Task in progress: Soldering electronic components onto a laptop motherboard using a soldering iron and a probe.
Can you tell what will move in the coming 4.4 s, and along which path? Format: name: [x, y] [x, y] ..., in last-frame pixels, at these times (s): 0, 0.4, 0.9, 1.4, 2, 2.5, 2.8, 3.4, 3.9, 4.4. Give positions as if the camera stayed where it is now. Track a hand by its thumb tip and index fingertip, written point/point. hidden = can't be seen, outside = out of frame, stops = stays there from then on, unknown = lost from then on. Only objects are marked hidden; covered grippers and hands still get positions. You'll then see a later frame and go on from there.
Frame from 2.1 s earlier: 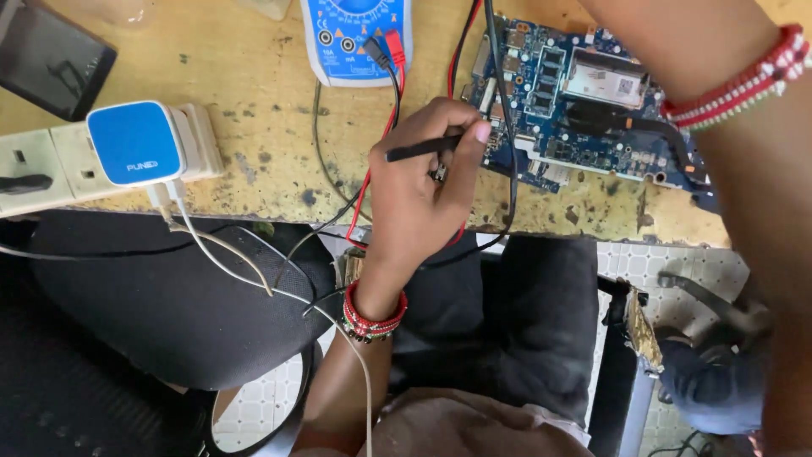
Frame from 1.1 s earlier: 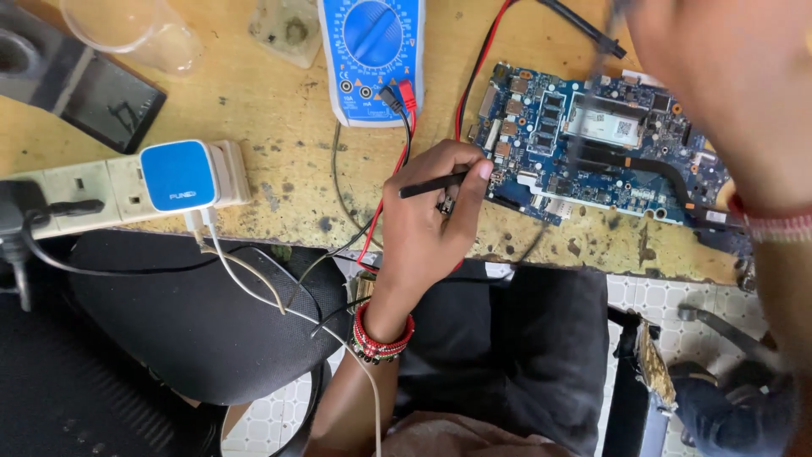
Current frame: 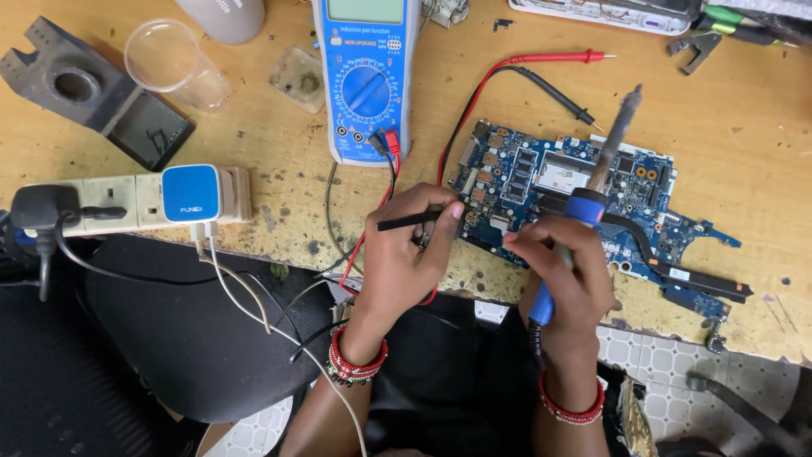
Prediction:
blue soldering iron: [581, 218] [564, 235] [597, 241] [612, 258] [616, 270] [616, 276] [607, 274] stops
right hand: [531, 233]/[508, 235] [519, 254]/[514, 251] [582, 255]/[598, 267] [616, 285]/[647, 280] [635, 294]/[662, 290] [643, 295]/[662, 292] [627, 293]/[647, 281] [621, 289]/[644, 281] stops

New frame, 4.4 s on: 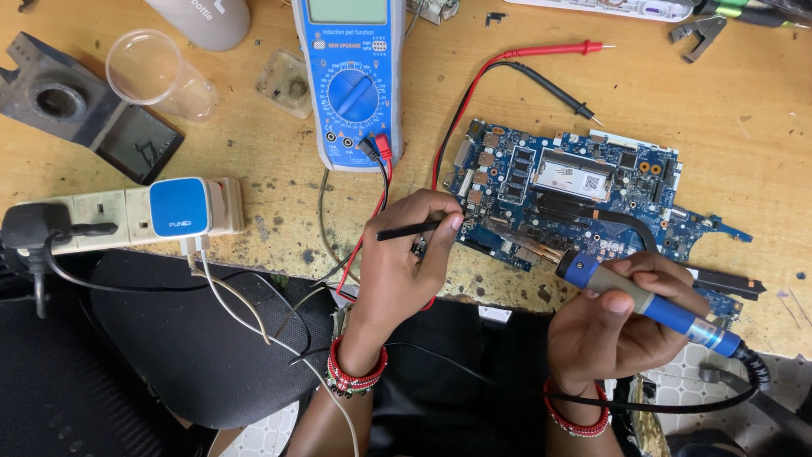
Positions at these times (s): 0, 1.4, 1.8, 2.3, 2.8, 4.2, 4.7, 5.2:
right hand: [623, 295]/[645, 285] [622, 295]/[647, 287] [621, 296]/[644, 285] [630, 302]/[649, 288] [630, 302]/[648, 287] [623, 306]/[638, 304] stops

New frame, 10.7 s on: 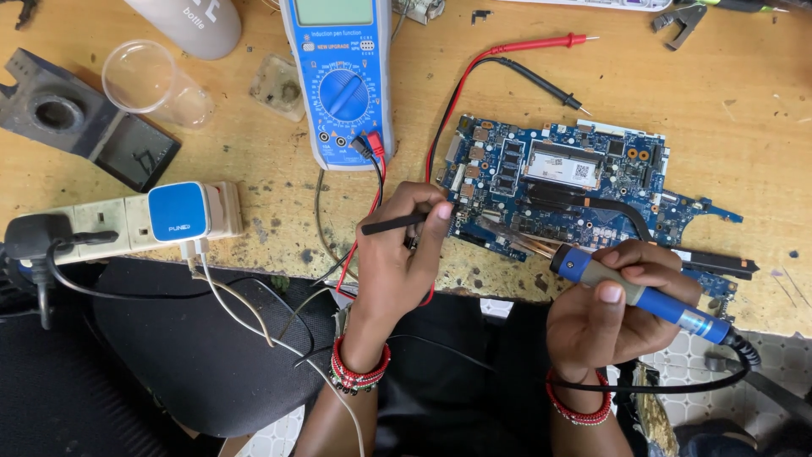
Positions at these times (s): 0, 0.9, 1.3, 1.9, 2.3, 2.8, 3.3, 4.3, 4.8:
right hand: [617, 283]/[631, 279] [615, 283]/[633, 280] [615, 284]/[633, 281] [616, 284]/[633, 281] [615, 286]/[634, 282] [619, 286]/[635, 280] [615, 283]/[635, 279] [615, 286]/[634, 279] [606, 304]/[628, 296]

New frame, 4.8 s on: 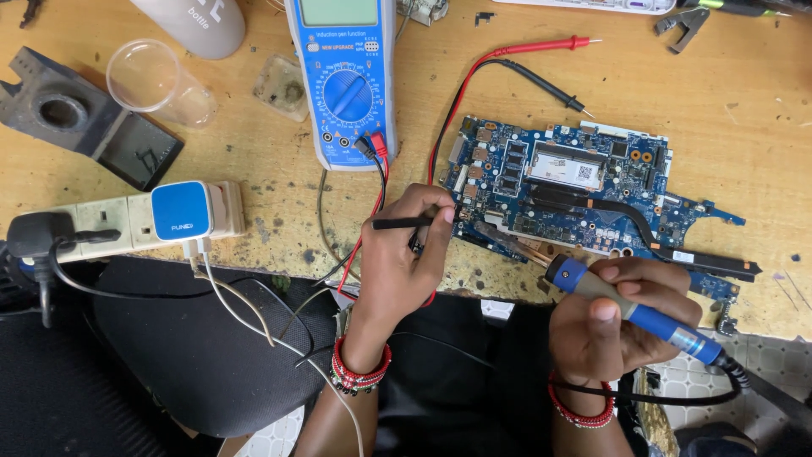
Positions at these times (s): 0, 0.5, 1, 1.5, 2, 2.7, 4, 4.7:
blue soldering iron: [589, 286] [598, 285] [592, 281] [591, 280] [591, 282] [592, 281] [583, 300] [608, 258]
right hand: [610, 305]/[631, 298] [624, 300]/[641, 295] [619, 296]/[634, 289] [614, 292]/[633, 289] [614, 296]/[634, 293] [615, 296]/[633, 291] [602, 313]/[622, 307] [580, 265]/[597, 293]

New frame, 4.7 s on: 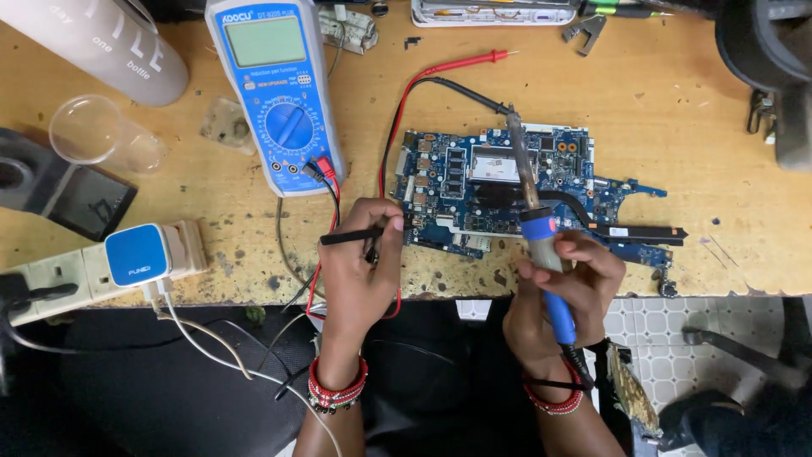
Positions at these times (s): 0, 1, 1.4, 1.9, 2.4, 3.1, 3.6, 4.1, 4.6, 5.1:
blue soldering iron: [542, 241] [510, 273] [504, 291] [504, 294] [498, 294] stops
left hand: [389, 216]/[406, 221] [380, 218]/[386, 225] stops
right hand: [519, 252]/[537, 275] [520, 286]/[548, 295] [525, 293]/[552, 304] [522, 295]/[550, 306] [516, 296]/[544, 308] [508, 299]/[538, 318] [515, 306]/[538, 321] [519, 300]/[544, 320] [521, 294]/[544, 318] [511, 297]/[540, 318]

